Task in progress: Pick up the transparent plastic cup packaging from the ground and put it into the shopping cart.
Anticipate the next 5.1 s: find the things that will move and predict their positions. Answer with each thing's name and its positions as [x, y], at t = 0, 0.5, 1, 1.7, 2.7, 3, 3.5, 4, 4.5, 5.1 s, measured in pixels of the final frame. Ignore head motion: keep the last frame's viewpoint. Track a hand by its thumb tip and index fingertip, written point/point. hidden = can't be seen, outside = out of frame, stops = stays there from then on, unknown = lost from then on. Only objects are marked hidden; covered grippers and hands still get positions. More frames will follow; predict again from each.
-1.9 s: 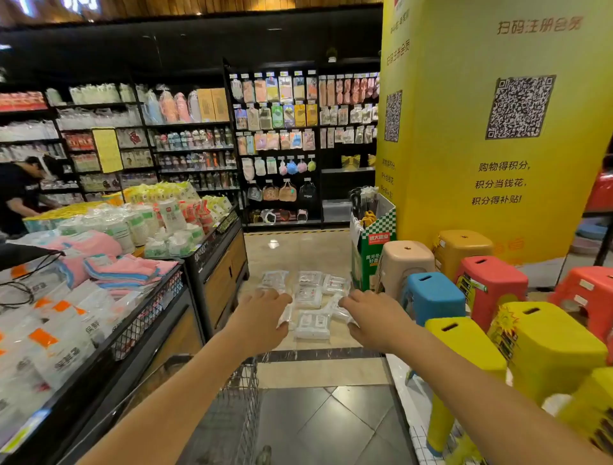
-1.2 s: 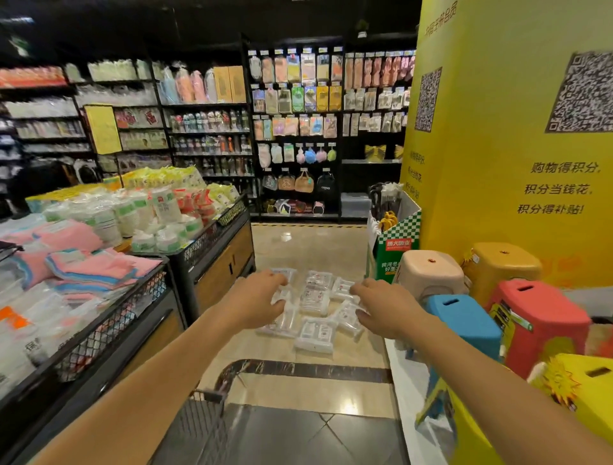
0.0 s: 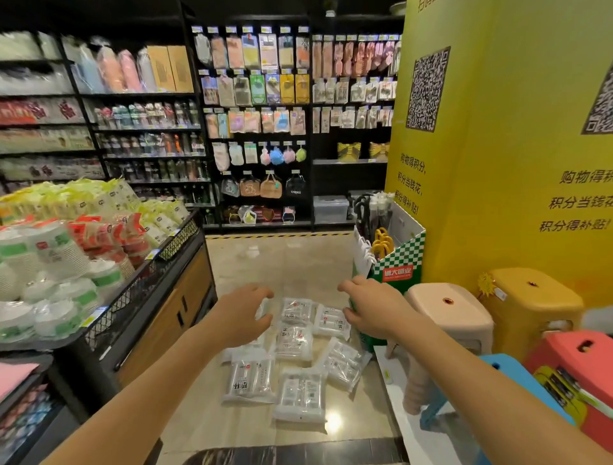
transparent pack of plastic cups: [301, 395] [301, 395] [301, 395] [301, 395] [300, 395] [300, 378] [281, 287] [245, 215] [196, 215] [99, 263]
left hand: [274, 311]/[275, 290] [287, 259]/[286, 247] [287, 252]/[286, 244] [282, 295]/[282, 289] [289, 381]/[285, 371] [288, 366]/[284, 356] [267, 276]/[261, 269] [229, 199]/[220, 196] [178, 200]/[159, 196] [65, 259]/[8, 273]
right hand: [342, 306]/[339, 285] [333, 254]/[330, 241] [320, 248]/[319, 240] [311, 299]/[316, 296] [310, 386]/[314, 377] [310, 370]/[315, 361] [292, 279]/[297, 270] [255, 198]/[262, 194] [207, 195]/[203, 188] [101, 239]/[73, 233]

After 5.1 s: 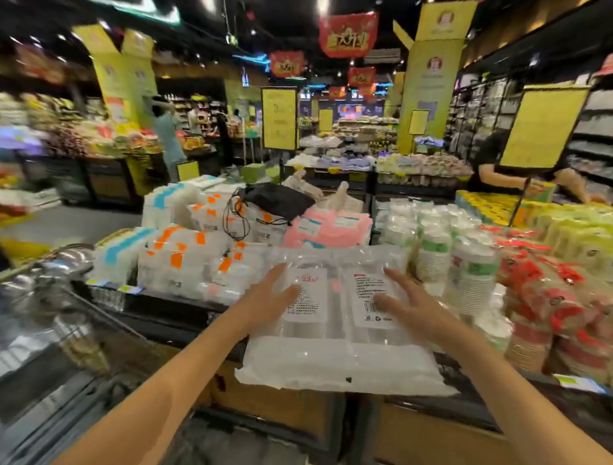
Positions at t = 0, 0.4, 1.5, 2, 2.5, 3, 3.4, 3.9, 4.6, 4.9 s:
transparent pack of plastic cups: [340, 314] [183, 298] [23, 335] [57, 402] [70, 427] [42, 385] [42, 385] [42, 385] hidden hidden
left hand: [304, 283]/[287, 260] [148, 280]/[135, 262] outside [30, 421]/[4, 419] [39, 446]/[14, 452] [13, 381]/[7, 384] outside [15, 247]/[18, 248] [196, 265]/[207, 262] [290, 304]/[298, 302]
right hand: [373, 296]/[381, 268] [215, 274]/[229, 252] [49, 324]/[49, 313] [81, 386]/[76, 373] [91, 409]/[86, 395] [51, 359]/[51, 356] [22, 286]/[26, 288] [56, 242]/[60, 239] [236, 278]/[251, 272] [341, 336]/[360, 325]

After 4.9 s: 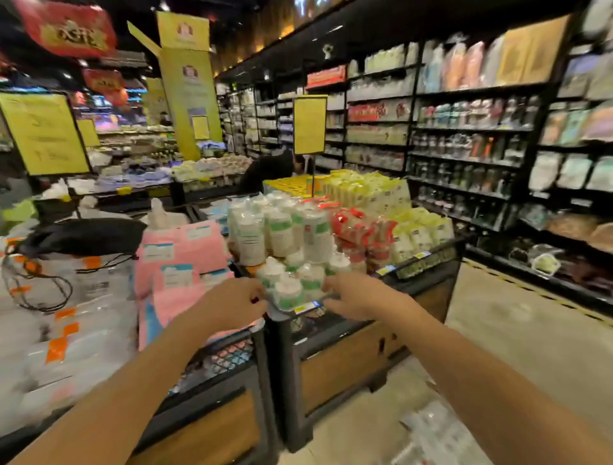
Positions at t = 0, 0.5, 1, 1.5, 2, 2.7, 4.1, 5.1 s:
left hand: [261, 302]/[260, 300] [413, 312]/[412, 308] [444, 310]/[450, 308] [487, 294]/[488, 293] [469, 327]/[474, 326] [425, 443]/[432, 431] [599, 274]/[607, 261] outside
right hand: [318, 299]/[318, 288] [480, 331]/[482, 323] [512, 334]/[523, 329] [547, 317]/[556, 315] [510, 360]/[521, 357] outside outside unknown

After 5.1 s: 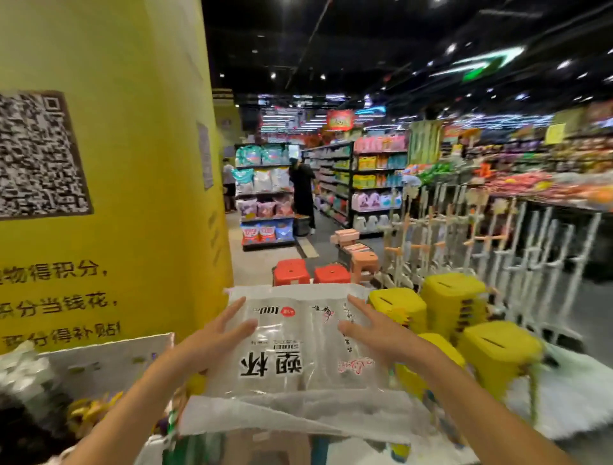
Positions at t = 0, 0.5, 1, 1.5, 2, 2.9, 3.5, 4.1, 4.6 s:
transparent pack of plastic cups with black lettering: [302, 357] outside outside outside outside outside outside outside hidden
left hand: [263, 314]/[248, 294] [572, 355]/[532, 320] outside outside outside outside outside outside outside
right hand: [336, 321]/[346, 292] outside outside outside unknown

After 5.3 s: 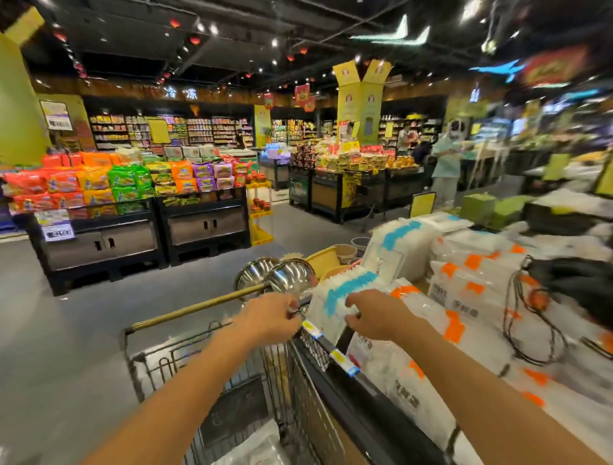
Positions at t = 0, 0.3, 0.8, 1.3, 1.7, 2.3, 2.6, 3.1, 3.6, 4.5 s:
left hand: [304, 315]/[299, 312] [382, 377]/[381, 360] outside unknown
right hand: [345, 314]/[347, 304] [435, 387]/[443, 367] unknown

